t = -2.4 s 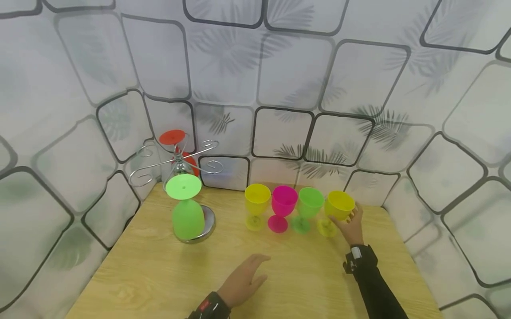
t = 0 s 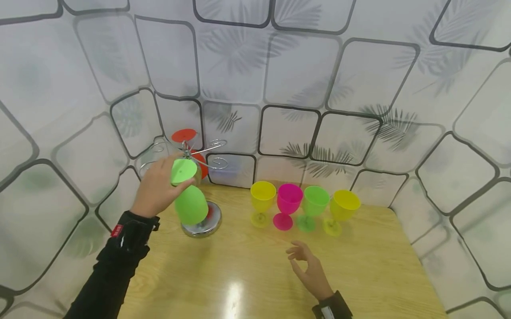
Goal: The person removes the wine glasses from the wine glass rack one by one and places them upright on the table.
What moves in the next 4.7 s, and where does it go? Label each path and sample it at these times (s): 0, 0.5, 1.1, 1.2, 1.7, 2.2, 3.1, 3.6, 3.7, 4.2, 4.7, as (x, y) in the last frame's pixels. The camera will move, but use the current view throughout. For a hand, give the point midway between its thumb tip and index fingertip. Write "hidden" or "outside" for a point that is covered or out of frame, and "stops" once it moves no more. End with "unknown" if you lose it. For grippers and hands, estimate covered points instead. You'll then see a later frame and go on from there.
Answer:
green plastic wine glass: (190, 198) (191, 188) (182, 199) (180, 198) (190, 189) (196, 188) (239, 216) (274, 239) (281, 234) (291, 235) (298, 241)
left hand: (188, 167) (188, 157) (182, 167) (180, 167) (199, 162) (206, 160) (249, 199) (255, 231) (254, 238) (267, 266) (271, 266)
right hand: (290, 251) (291, 250) (292, 250) (291, 250) (291, 251) (291, 252) (295, 254) (317, 250) (323, 248) (310, 232) (309, 229)

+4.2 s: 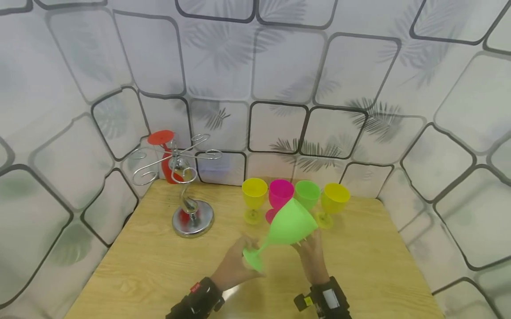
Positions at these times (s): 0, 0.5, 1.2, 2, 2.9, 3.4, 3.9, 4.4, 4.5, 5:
green plastic wine glass: (283, 230) (289, 236) (351, 215) (365, 201) (358, 201) stops
left hand: (260, 262) (264, 262) (261, 259) (257, 265) (255, 266) (254, 266) (232, 249) (179, 190) (163, 167) (155, 136)
right hand: (302, 226) (301, 224) (357, 209) (373, 196) (363, 195) (361, 197) (354, 220) (305, 240) (302, 240) (301, 242)

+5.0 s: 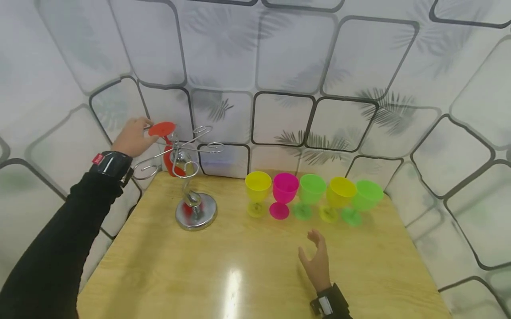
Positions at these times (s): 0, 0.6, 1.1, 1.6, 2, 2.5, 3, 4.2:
red plastic wine glass: (172, 154) (173, 155) (174, 153) (177, 142) (183, 140) (188, 140) (182, 148) (174, 134)
left hand: (156, 129) (162, 128) (169, 128) (170, 120) (175, 117) (181, 116) (175, 119) (175, 108)
right hand: (306, 238) (303, 238) (301, 239) (302, 240) (305, 240) (309, 242) (307, 242) (316, 244)

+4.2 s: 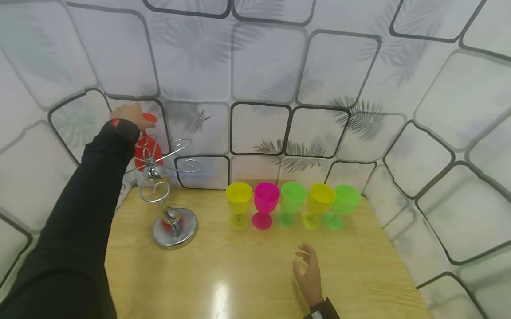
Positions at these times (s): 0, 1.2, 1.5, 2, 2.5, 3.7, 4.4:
red plastic wine glass: (148, 146) (184, 142) (197, 140) (214, 152) (225, 182) (289, 242) (289, 233)
left hand: (148, 119) (187, 114) (196, 114) (217, 124) (233, 153) (251, 237) (256, 258)
right hand: (298, 251) (298, 249) (300, 250) (298, 251) (294, 252) (326, 250) (297, 234)

